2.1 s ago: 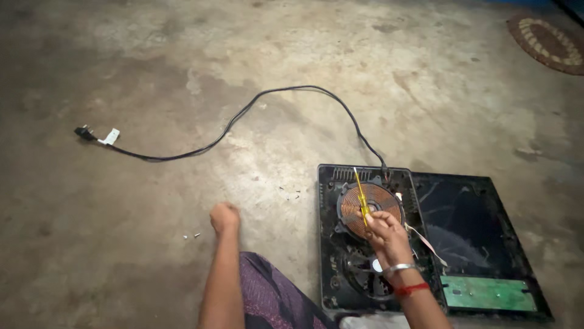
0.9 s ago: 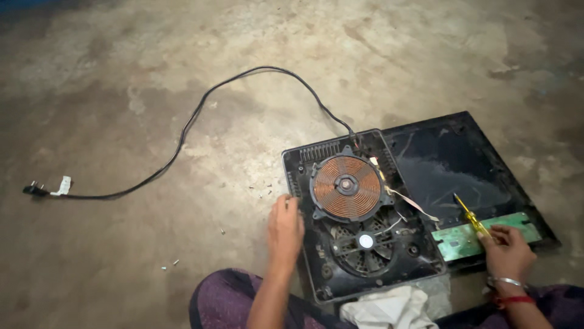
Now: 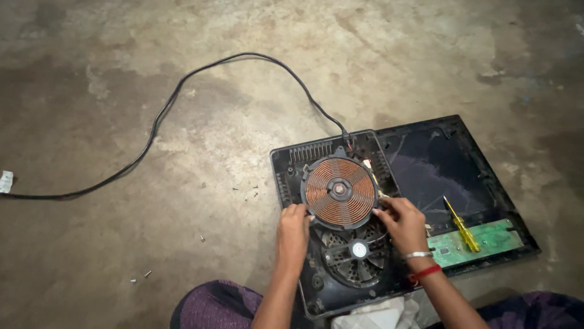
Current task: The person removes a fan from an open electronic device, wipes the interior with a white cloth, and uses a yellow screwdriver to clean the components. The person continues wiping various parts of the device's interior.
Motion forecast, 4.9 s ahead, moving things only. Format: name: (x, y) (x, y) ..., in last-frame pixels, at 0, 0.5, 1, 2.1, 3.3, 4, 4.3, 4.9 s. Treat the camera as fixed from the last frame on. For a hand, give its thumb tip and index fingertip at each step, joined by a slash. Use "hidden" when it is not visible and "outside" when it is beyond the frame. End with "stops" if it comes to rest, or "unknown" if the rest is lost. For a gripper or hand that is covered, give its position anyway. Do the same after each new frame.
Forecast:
left hand: (309, 218)/(307, 208) (311, 220)/(305, 207) (311, 221)/(306, 208) (310, 221)/(305, 208) (339, 233)/(342, 211) (334, 218)/(335, 199) (336, 218)/(336, 200) (336, 226)/(340, 209)
right hand: (376, 212)/(383, 199) (377, 202)/(378, 200) (370, 182)/(376, 172) (369, 171)/(368, 168) (370, 171)/(366, 172) (364, 163)/(363, 170) (364, 164)/(362, 162) (368, 174)/(365, 176)

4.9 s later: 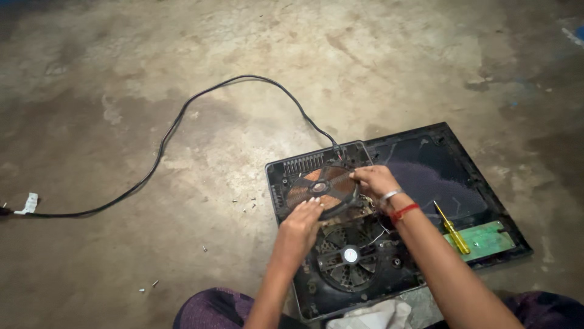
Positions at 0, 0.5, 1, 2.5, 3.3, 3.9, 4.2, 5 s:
round copper induction coil: (320, 190) (320, 196) (320, 201) (331, 185) (309, 176) (315, 166) (320, 161) (323, 153)
left hand: (317, 220)/(320, 203) (327, 236)/(326, 213) (285, 213)/(277, 202) (292, 190)/(292, 188) (289, 186)/(295, 191) (292, 196)/(293, 191) (292, 195)/(293, 189) (293, 193)/(293, 184)
right hand: (353, 174)/(351, 176) (350, 184)/(347, 178) (355, 194)/(350, 185) (360, 180)/(362, 169) (330, 193)/(320, 173) (336, 176)/(327, 162) (337, 170)/(327, 155) (345, 158)/(339, 146)

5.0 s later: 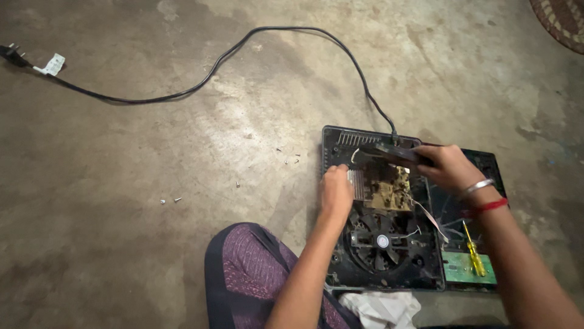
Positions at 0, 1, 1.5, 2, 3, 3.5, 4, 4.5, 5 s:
round copper induction coil: (394, 154) (393, 157) (396, 159) (387, 162) (387, 159) (391, 163) (405, 170) (410, 173) (403, 171)
white cloth: (381, 310) (381, 310) (381, 310) (381, 310) (381, 310) (381, 310) (381, 310) (381, 310) (375, 321)
left hand: (343, 180)/(346, 171) (356, 180)/(355, 156) (350, 181)/(352, 165) (351, 185)/(351, 169) (355, 174)/(352, 153) (371, 161)/(373, 147) (365, 161)/(367, 151) (373, 168)/(373, 161) (367, 164)/(367, 158)
right hand: (418, 168)/(414, 153) (417, 174)/(412, 155) (422, 173)/(417, 156) (419, 176)/(415, 162) (422, 173)/(417, 155) (415, 176)/(410, 157) (453, 191)/(468, 170) (416, 269)/(419, 250) (390, 326)/(387, 304)

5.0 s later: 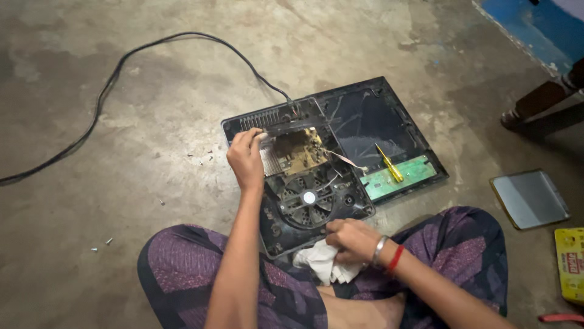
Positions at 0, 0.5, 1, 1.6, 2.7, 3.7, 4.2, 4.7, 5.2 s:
round copper induction coil: (292, 129) (292, 124) (288, 122) (288, 123) (287, 125) (287, 132) (286, 144) (286, 156) (287, 151)
white cloth: (327, 261) (342, 198) (340, 190) (318, 181) (302, 214) (305, 225) stops
left hand: (260, 136)/(257, 131) (258, 134)/(256, 129) (255, 133)/(253, 127) (256, 134)/(252, 128) (254, 135)/(251, 130) (253, 145)/(249, 141) (252, 166)/(247, 156) (251, 184)/(247, 173) (286, 168)/(276, 160)
right hand: (338, 259)/(330, 243) (369, 177)/(366, 174) (365, 182)/(365, 165) (334, 175)/(332, 178) (302, 233)/(302, 212) (338, 121)/(323, 134) (321, 146)/(321, 149) (317, 169)/(315, 162) (316, 166)/(314, 159)

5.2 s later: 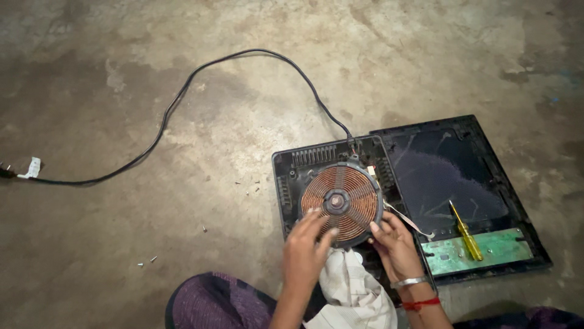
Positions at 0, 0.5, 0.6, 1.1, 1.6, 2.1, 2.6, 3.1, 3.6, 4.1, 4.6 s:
round copper induction coil: (339, 204) (338, 200) (335, 200) (329, 197) (338, 199) (335, 209) (329, 207) (333, 184) (341, 175) (349, 178) (350, 172)
left hand: (336, 231)/(325, 217) (354, 239)/(347, 215) (350, 240)/(341, 216) (336, 228)/(329, 209) (339, 222)/(334, 208) (337, 238)/(339, 225) (334, 243)/(336, 226) (370, 217)/(373, 190) (275, 181)/(268, 163) (289, 169)/(296, 156) (288, 167)/(295, 154)
right hand: (374, 224)/(372, 212) (361, 221)/(363, 208) (356, 223)/(358, 206) (347, 231)/(346, 205) (370, 241)/(368, 211) (368, 235)/(386, 199) (372, 211)/(367, 191) (383, 190)/(383, 181) (380, 185)/(380, 177) (386, 185)/(383, 176) (393, 182)/(388, 174)

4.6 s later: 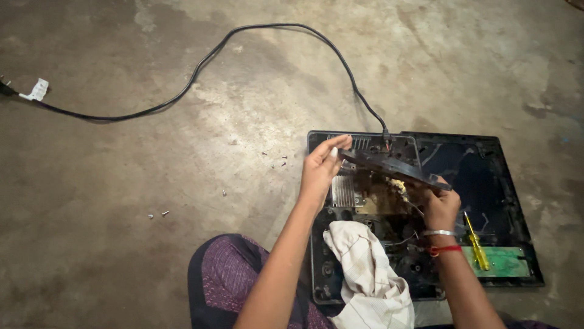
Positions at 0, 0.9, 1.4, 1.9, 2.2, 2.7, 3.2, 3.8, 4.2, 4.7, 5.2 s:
round copper induction coil: (391, 168) (398, 172) (393, 173) (396, 163) (403, 161) (406, 159) (400, 156) (400, 156) (385, 148) (400, 154) (401, 156)
white cloth: (367, 276) (367, 276) (367, 276) (367, 276) (367, 276) (367, 276) (367, 276) (370, 289) (409, 174) (374, 203) (368, 210)
left hand: (336, 150)/(345, 138) (340, 161)/(349, 156) (338, 162)/(354, 147) (349, 156)/(355, 139) (358, 151)/(361, 129) (357, 137)/(365, 138) (355, 133)/(361, 134) (357, 129)/(357, 130) stops
right hand: (423, 187)/(420, 178) (423, 184)/(425, 178) (428, 189)/(421, 172) (425, 181)/(428, 178) (427, 179)/(429, 177) (429, 176)/(429, 174) (427, 178)/(433, 175) (375, 278)/(372, 268) (421, 178)/(427, 156) (393, 199)/(399, 181) (366, 214)/(366, 203)

